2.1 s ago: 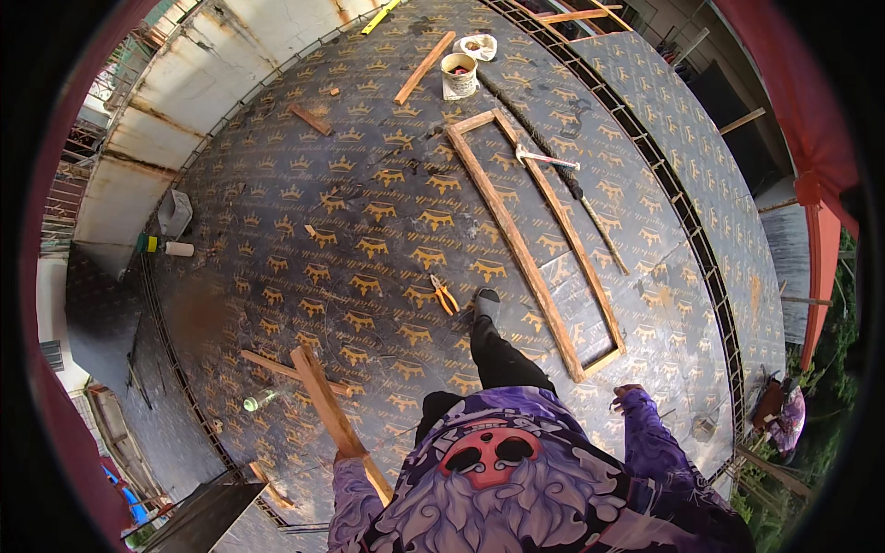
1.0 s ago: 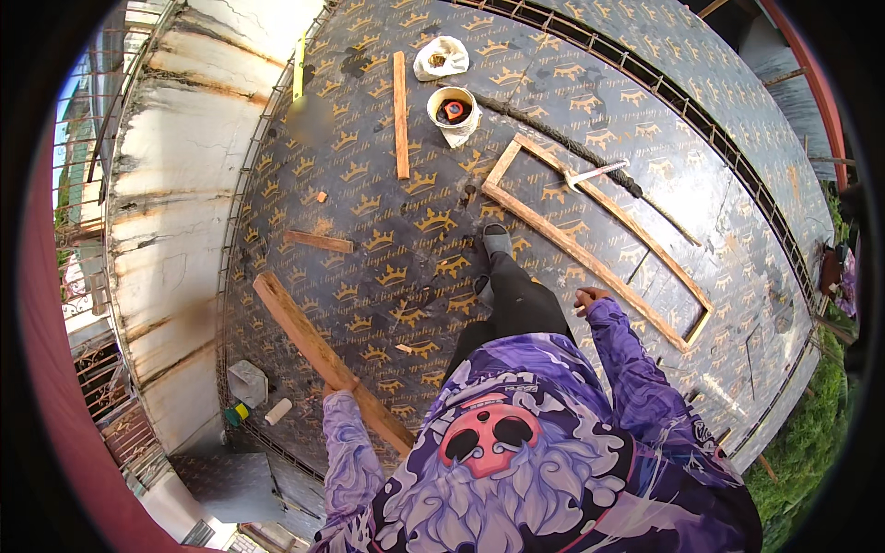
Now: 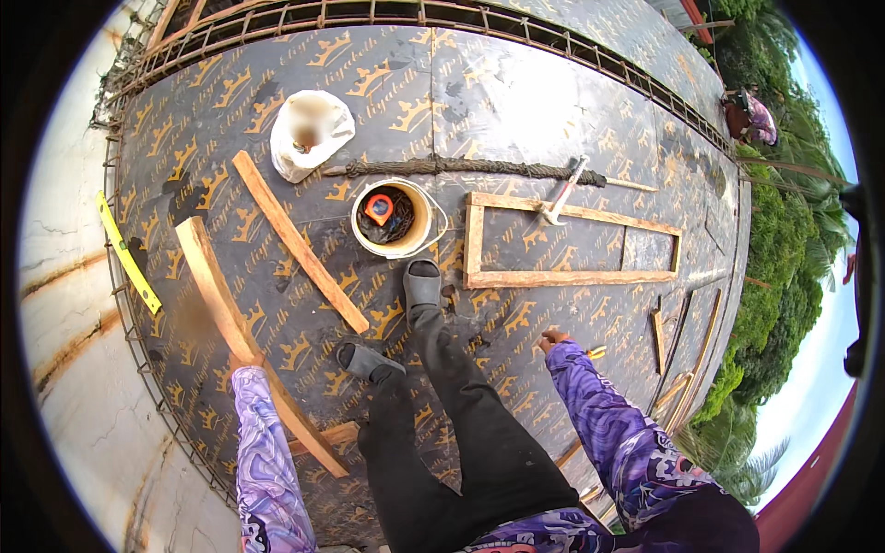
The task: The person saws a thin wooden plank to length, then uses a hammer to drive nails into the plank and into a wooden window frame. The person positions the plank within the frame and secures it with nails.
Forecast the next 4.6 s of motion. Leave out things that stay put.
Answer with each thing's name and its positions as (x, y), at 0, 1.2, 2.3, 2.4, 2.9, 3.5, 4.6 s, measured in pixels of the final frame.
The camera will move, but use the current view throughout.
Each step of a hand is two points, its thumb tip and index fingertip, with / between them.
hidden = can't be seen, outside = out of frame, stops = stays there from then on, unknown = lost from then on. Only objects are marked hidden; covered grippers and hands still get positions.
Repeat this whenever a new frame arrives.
long pale wooden plank: (246, 350) (264, 299) stops
red-handled claw hammer: (564, 194) (582, 198) (569, 257) (566, 262) (542, 348) (523, 461) (477, 517)
left hand: (264, 352)/(245, 347) (307, 135)/(296, 138) (300, 138)/(294, 138) (299, 137)/(294, 137) (294, 147)/(294, 149) (247, 323)/(248, 314) (254, 536)/(249, 529)
right hand: (541, 342)/(547, 334) (570, 219)/(582, 228) (603, 281)/(597, 278) (603, 290)/(598, 285) (601, 347)/(579, 352) (517, 459)/(518, 448) (489, 496)/(487, 486)

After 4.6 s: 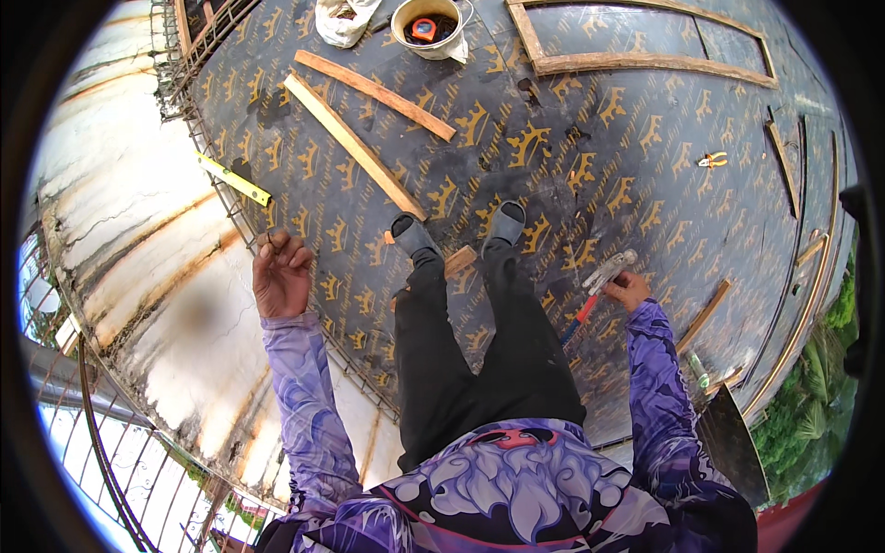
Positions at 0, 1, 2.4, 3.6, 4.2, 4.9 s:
red-handled claw hammer: (586, 308) (532, 317) (473, 247) (450, 218) (446, 218) (465, 219)
left hand: (265, 250)/(264, 245) (394, 215)/(397, 209) (407, 223)/(421, 208) (406, 226)/(424, 212) (409, 227)/(424, 212) (407, 211)/(415, 202)
right hand: (603, 285)/(602, 279) (519, 316)/(529, 307) (467, 246)/(470, 234) (448, 221)/(451, 215) (443, 221)/(446, 212) (458, 218)/(464, 210)

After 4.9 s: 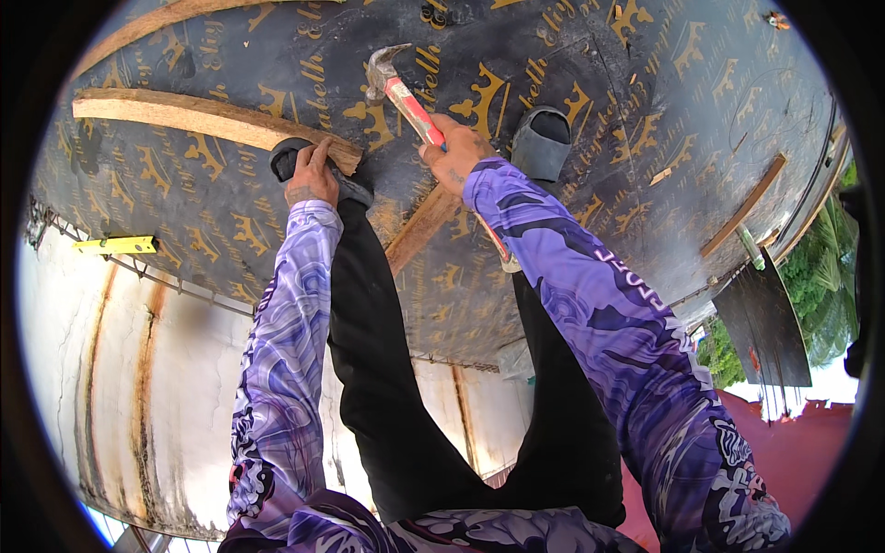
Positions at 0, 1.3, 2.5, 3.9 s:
red-handled claw hammer: (438, 142) (394, 146) (403, 145) (391, 147)
left hand: (323, 161)/(329, 138) (357, 145)/(351, 148) (387, 238)/(394, 227) (372, 213)/(381, 198)
right hand: (423, 147)/(429, 121) (390, 155)/(388, 120) (396, 151)/(395, 116) (382, 149)/(370, 121)

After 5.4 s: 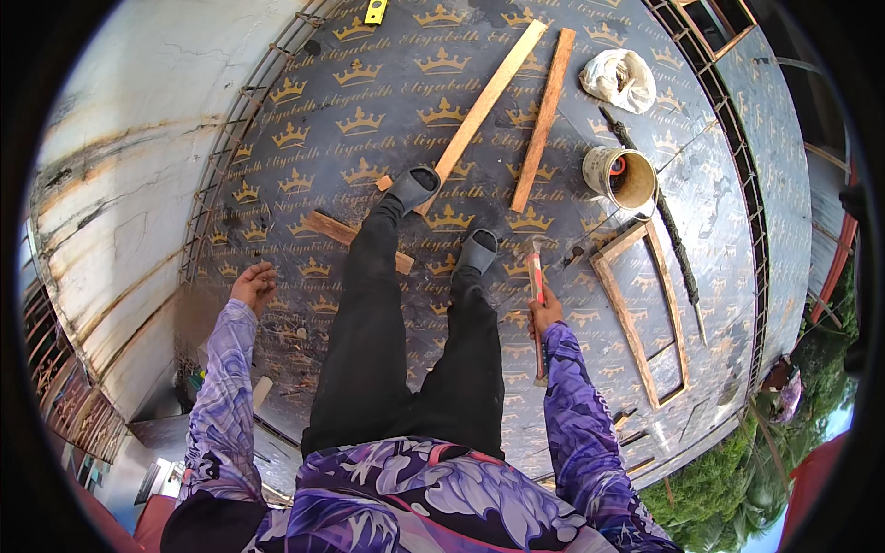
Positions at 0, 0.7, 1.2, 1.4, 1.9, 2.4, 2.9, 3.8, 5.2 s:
red-handled claw hammer: (538, 297) (536, 276) (518, 282) (579, 290) (609, 307) (518, 258) (441, 214) (423, 195) (420, 182)
left hand: (265, 281)/(269, 262) (324, 385)/(322, 371) (388, 375)/(389, 362) (414, 350)/(417, 336) (385, 318)/(385, 310) (362, 247)/(362, 245) (410, 206)/(410, 204) (422, 205)/(423, 205) (425, 203)/(425, 204)
right hand: (530, 301)/(537, 283) (529, 277)/(536, 260) (524, 293)/(521, 269) (578, 297)/(579, 278) (604, 315)/(612, 296) (514, 273)/(523, 248) (434, 224)/(444, 207) (422, 201)/(422, 184) (417, 189)/(421, 179)

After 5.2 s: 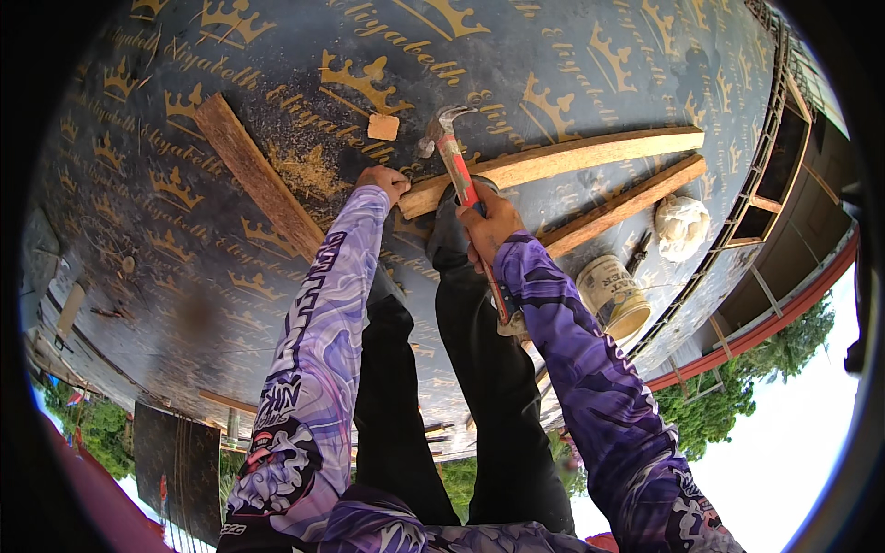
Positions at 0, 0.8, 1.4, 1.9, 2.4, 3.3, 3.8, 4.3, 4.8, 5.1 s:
long pale wooden plank: (553, 160) (553, 160) (553, 160) (553, 160) (553, 160) (553, 160) (553, 160) (553, 160) (578, 122) (593, 118)
red-handled claw hammer: (467, 198) (460, 203) (488, 183) (502, 156) (468, 199) (475, 218) (548, 265) (485, 415) (455, 396) (539, 322)
left hand: (408, 185)/(403, 183) (408, 188)/(405, 185) (398, 195)/(396, 186) (400, 270)/(392, 258) (432, 322)/(424, 307) (436, 322)/(428, 308) (445, 323)/(438, 304) (412, 297)/(398, 276) (440, 178)/(443, 143) (423, 172)/(431, 130)
right hand: (461, 213)/(465, 187) (455, 210)/(455, 194) (474, 192)/(477, 175) (479, 168)/(480, 156) (467, 191)/(468, 187) (463, 207)/(462, 208) (540, 254)/(540, 253) (489, 419)/(477, 398) (450, 409)/(443, 388) (524, 346)/(525, 331)

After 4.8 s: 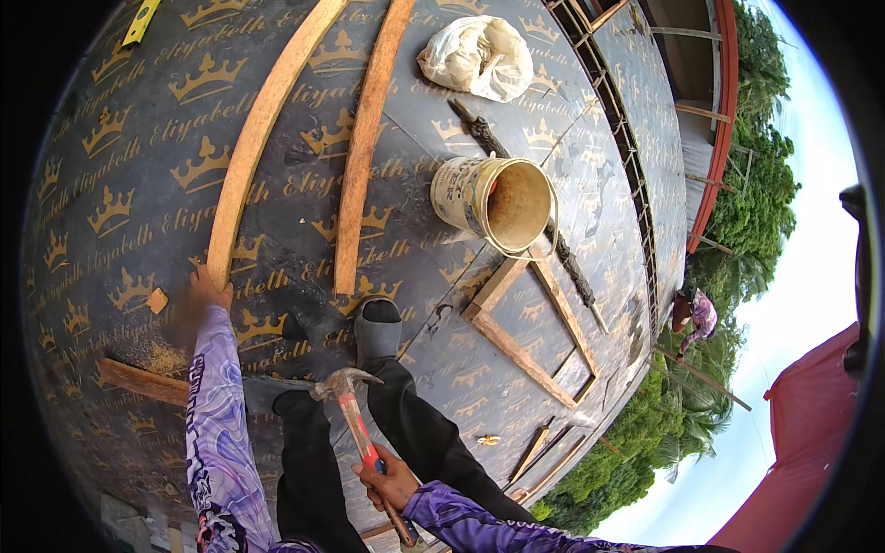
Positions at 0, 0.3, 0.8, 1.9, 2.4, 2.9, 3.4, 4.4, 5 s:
long pale wooden plank: (254, 135) (246, 123) (267, 73) outside outside hidden hidden hidden hidden
red-handled claw hammer: (366, 449) (335, 330) (507, 386) (525, 432) (624, 415) (643, 256) (698, 90) hidden hidden
left hand: (224, 285)/(200, 265) (195, 301)/(177, 271) (173, 291)/(147, 250) unknown
right hand: (352, 468)/(360, 447) (339, 367)/(346, 346) (502, 417)/(507, 384) (512, 449)/(509, 436) (619, 434)/(607, 424) (651, 276)/(639, 285) (701, 80)/(689, 92) unknown

